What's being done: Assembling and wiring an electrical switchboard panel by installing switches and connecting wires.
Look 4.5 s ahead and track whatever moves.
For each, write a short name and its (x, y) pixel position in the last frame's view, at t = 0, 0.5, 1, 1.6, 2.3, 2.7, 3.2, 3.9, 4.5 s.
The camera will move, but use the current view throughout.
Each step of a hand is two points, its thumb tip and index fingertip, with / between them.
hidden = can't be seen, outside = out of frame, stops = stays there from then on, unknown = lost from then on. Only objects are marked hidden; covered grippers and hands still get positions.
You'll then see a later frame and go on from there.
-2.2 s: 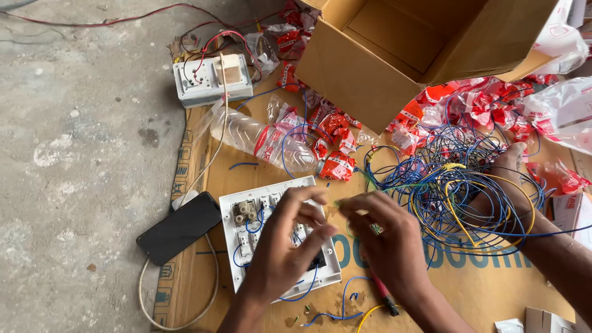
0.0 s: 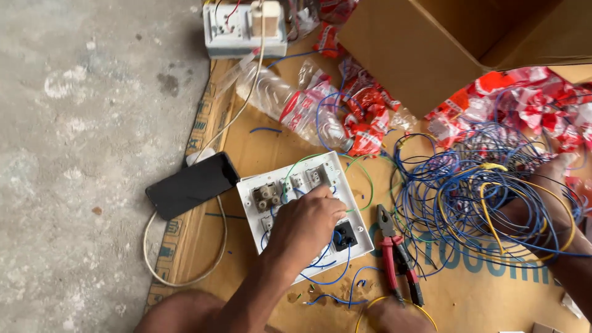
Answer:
yellow screwdriver: hidden (376, 233) (373, 242) (366, 243) (347, 238) (352, 239) (358, 236) (362, 233) (363, 242)
short green wire: (347, 211) (320, 211) hidden hidden hidden hidden hidden hidden (323, 211)
left hand: (344, 212)/(342, 212) (305, 211)/(307, 212) stops

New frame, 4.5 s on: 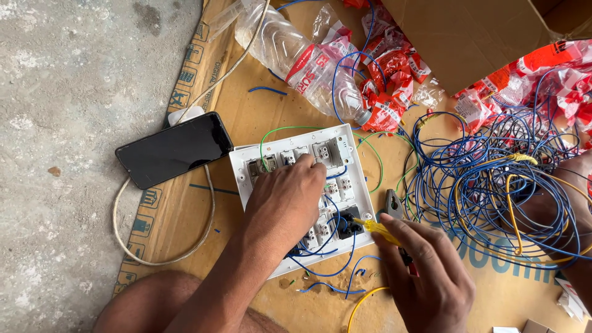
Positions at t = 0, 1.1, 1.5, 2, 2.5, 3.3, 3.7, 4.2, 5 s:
yellow screwdriver: (378, 229) (370, 227) (378, 228) (371, 226) (373, 228) (375, 226) (434, 246) (409, 249) (379, 252)
left hand: (307, 184)/(309, 186) (306, 186)/(310, 185) (306, 185)/(310, 185) (306, 187)/(310, 185) (305, 188)/(310, 185) (307, 184)/(311, 185) (309, 182)/(312, 184) (312, 204)/(306, 205) (317, 221)/(320, 220)
right hand: (382, 233)/(394, 213) (375, 234)/(380, 213) (374, 240)/(381, 217) (380, 242)/(379, 219) (383, 243)/(378, 210) (388, 243)/(390, 212) (439, 226)/(435, 200) (341, 232)/(342, 222) (364, 245)/(368, 227)

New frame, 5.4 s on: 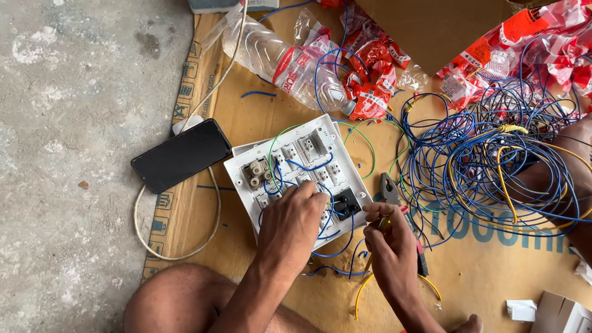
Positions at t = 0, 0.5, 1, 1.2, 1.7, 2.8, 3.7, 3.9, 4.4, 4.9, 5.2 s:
yellow screwdriver: (379, 235) (383, 232) (428, 198) (409, 200) (371, 204) (357, 213) (371, 210) (371, 205) (377, 211) (382, 213) (373, 219)
left hand: (315, 204)/(319, 205) (327, 204)/(322, 207) (330, 203)/(325, 207) (330, 204)/(326, 207) (330, 206)/(325, 210) (328, 207)/(325, 208) (328, 209)/(324, 208) stops
right hand: (368, 229)/(367, 213) (375, 230)/(373, 207) (411, 202)/(444, 179) (388, 203)/(417, 188) (362, 208)/(374, 194) (355, 221)/(359, 188) (358, 217)/(362, 183) (358, 213)/(369, 166) (355, 212)/(361, 186) (350, 210)/(377, 195) (348, 217)/(355, 195)

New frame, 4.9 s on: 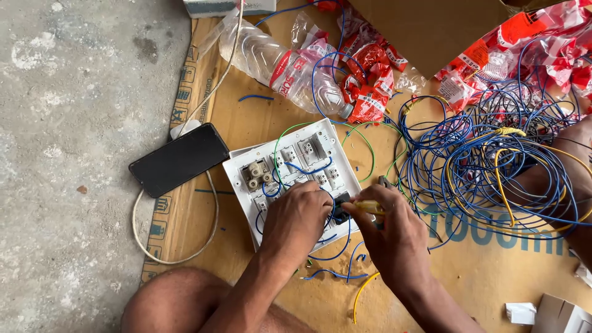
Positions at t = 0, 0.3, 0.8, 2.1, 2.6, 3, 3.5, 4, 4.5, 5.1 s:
yellow screwdriver: (367, 207) (356, 212) (352, 214) (388, 315) outside stops
red-handled pliers: (387, 189) (387, 189) (387, 189) (387, 189) (405, 212) (389, 243) (315, 275) (300, 256) stops
short green wire: hidden hidden hidden (289, 218) (290, 217) (297, 210) (289, 213) (301, 213) (303, 208) (305, 209)
left hand: (329, 210)/(327, 209) (329, 210)/(327, 210) (329, 208)/(326, 208) (260, 216)/(269, 216) (253, 226)/(259, 219) (269, 210)/(271, 203) (273, 215)/(272, 199) (280, 226)/(269, 210) (275, 224)/(265, 207) (275, 224)/(266, 205)
right hand: (348, 210)/(374, 194) (345, 216)/(352, 194) (360, 220)/(352, 195) (366, 248)/(374, 228) (393, 222)/(398, 205) (362, 270)/(358, 232) (316, 321)/(308, 256) (297, 299)/(301, 235) (309, 295)/(301, 226) (320, 292)/(305, 227)

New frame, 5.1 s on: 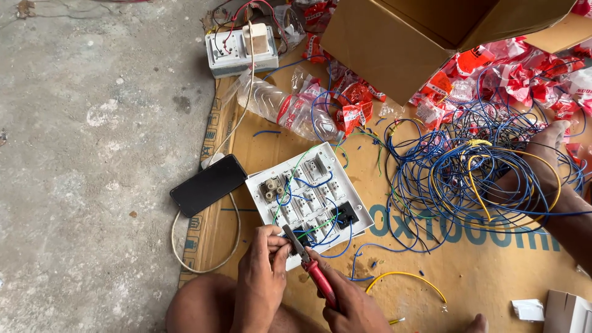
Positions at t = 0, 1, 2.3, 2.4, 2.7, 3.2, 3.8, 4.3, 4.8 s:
red-handled pliers: (311, 265) (316, 272) (356, 255) (360, 255) (362, 258) (351, 264) (357, 258) (387, 238) (407, 246)
short green wire: (313, 231) (311, 239) hidden hidden (346, 219) (308, 229) (340, 213) (332, 227) (314, 233)
left hand: (288, 246)/(279, 230) (288, 246)/(277, 243) (333, 234)/(329, 230) (335, 234)/(332, 231) (334, 236)/(331, 235) (332, 246)/(333, 233) (330, 232)/(338, 233) (323, 232)/(301, 250) (285, 238)/(290, 223)
right hand: (333, 310)/(315, 250) (311, 295)/(312, 294) (354, 285)/(360, 249) (359, 285)/(363, 245) (365, 286)/(367, 242) (352, 301)/(351, 269) (364, 277)/(366, 246) (374, 251)/(373, 243) (397, 253)/(397, 247)

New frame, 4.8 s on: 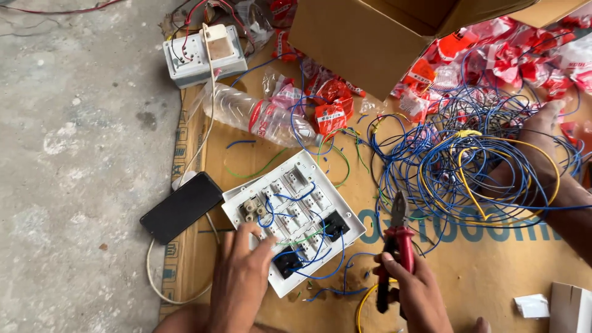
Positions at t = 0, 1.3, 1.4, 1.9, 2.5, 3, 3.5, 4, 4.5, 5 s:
red-handled pliers: (397, 242) (351, 248) (348, 248) (347, 254) (353, 256) (350, 252) (354, 253) (380, 248) hidden hidden
short green wire: (298, 240) (320, 227) (320, 226) (323, 227) (329, 228) (328, 231) (329, 232) (325, 234) (302, 232) (286, 235)
left hand: (267, 249)/(271, 232) (312, 231)/(312, 233) (315, 232)/(315, 235) (324, 244)/(317, 245) (328, 242)/(326, 240) (327, 235)/(327, 239) (351, 245)/(320, 252) (319, 240)/(310, 246) (288, 239)/(290, 235) (265, 245)/(268, 242)
right hand: (386, 251)/(387, 243) (352, 278)/(354, 246) (352, 280)/(352, 246) (355, 282)/(352, 240) (356, 284)/(357, 256) (356, 275)/(356, 246) (354, 272)/(357, 254) (381, 271)/(389, 241) (297, 189)/(297, 176) (254, 140)/(249, 139)

